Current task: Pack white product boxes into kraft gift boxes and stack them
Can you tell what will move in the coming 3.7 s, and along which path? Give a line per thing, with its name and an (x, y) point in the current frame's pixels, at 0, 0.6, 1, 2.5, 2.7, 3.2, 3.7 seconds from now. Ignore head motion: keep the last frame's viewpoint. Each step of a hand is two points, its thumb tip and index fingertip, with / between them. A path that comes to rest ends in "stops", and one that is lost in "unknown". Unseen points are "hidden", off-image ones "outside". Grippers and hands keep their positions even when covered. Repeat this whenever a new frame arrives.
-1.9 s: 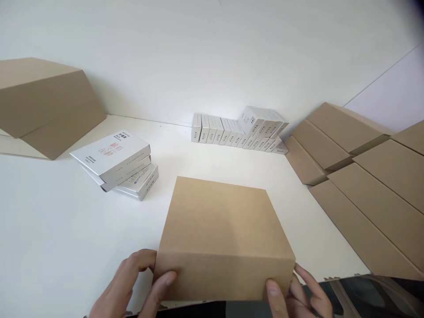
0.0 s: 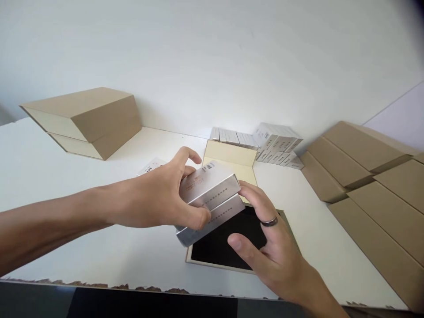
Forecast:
white product box: (209, 186) (223, 219) (228, 224) (221, 237) (219, 239) hidden hidden
white product box: (213, 219) (243, 244) (254, 248) (280, 218) (253, 226) (217, 236) (217, 238)
white product box: (152, 167) (152, 167) (152, 167) (152, 167) (152, 167) (166, 177) (192, 182)
white product box: (165, 190) (165, 190) (165, 190) (165, 190) (165, 190) (165, 190) (201, 204)
left hand: (211, 214)/(202, 166) (251, 241)/(242, 207) (241, 248)/(242, 219) (216, 257)/(223, 226) (212, 257)/(210, 234) (153, 195)/(175, 166) (212, 202)/(212, 198)
right hand: (229, 234)/(236, 184) (249, 212)/(247, 226) (252, 221)/(256, 214) (294, 205)/(261, 205) (258, 205)/(253, 218) (224, 214)/(221, 209) (229, 207)/(223, 211)

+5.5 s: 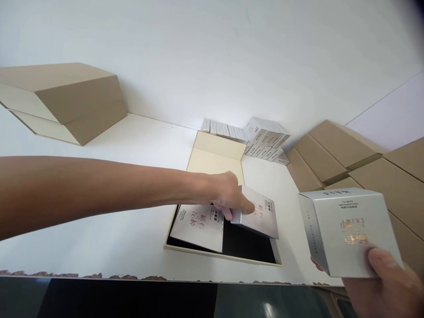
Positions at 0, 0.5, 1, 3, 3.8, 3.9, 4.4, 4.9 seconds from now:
white product box: (199, 224) (199, 224) (194, 239) (191, 237) (188, 225) stops
white product box: (255, 212) (241, 239) (239, 248) hidden hidden hidden hidden hidden
white product box: hidden (323, 225) (258, 226) (235, 240) (234, 234) (234, 234) (235, 233) (231, 234)
left hand: (252, 218)/(238, 200) (252, 233)/(230, 214) (212, 271)/(218, 224) (194, 272)/(213, 237) (222, 200)/(223, 193) (216, 153)/(202, 159) (200, 151)/(192, 146) (196, 147)/(190, 143)

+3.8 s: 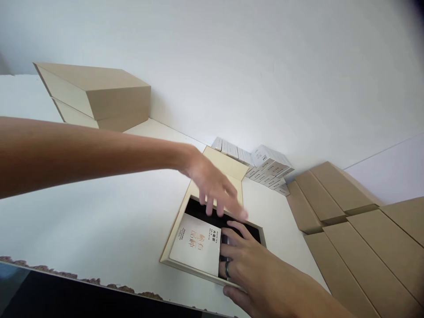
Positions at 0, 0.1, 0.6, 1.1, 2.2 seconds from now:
left hand: (241, 226)/(235, 217) (232, 176)/(215, 177) (209, 167)/(202, 160) (205, 161)/(199, 156) (203, 164)/(199, 158)
right hand: (225, 295)/(230, 288) (225, 296)/(229, 288) (212, 307)/(219, 277) (209, 302)/(214, 232) outside/(220, 247)

